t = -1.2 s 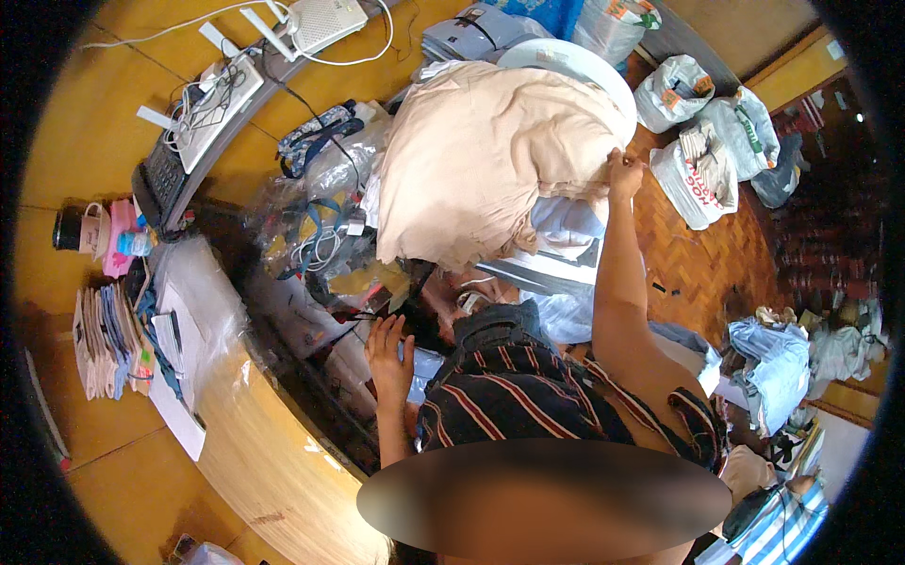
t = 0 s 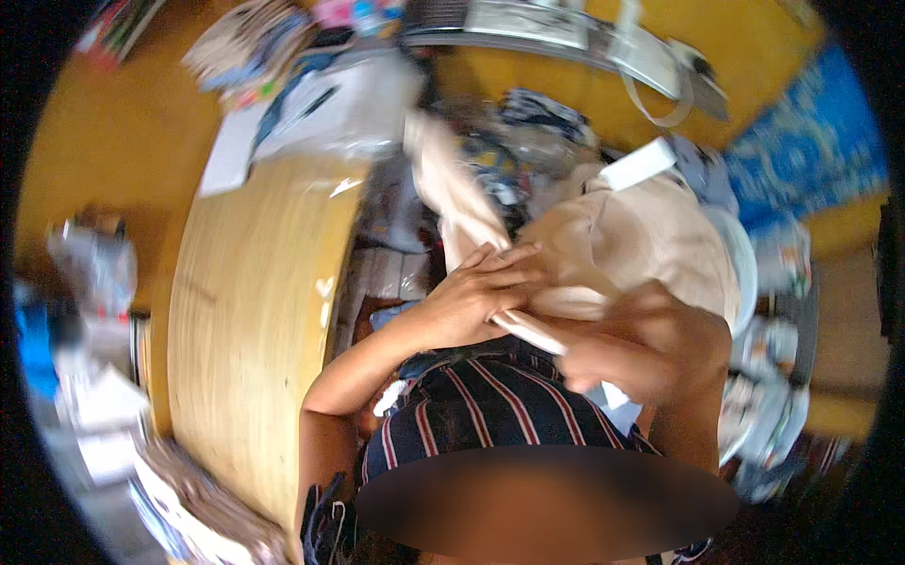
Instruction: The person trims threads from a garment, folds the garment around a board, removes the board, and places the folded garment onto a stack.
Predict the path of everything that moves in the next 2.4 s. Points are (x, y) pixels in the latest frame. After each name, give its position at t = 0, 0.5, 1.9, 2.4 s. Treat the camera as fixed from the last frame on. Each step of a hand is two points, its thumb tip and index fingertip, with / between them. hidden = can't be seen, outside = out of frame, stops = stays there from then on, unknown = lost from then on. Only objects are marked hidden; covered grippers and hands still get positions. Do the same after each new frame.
cream button-up shirt: (534, 290) (279, 405) (227, 343) (269, 329)
left hand: (506, 331)/(512, 310) (217, 552)/(200, 503) (157, 373)/(136, 370) (231, 405)/(218, 402)
right hand: (562, 384)/(569, 365) (430, 319)/(398, 299) (204, 183)/(189, 165) (304, 116)/(300, 109)

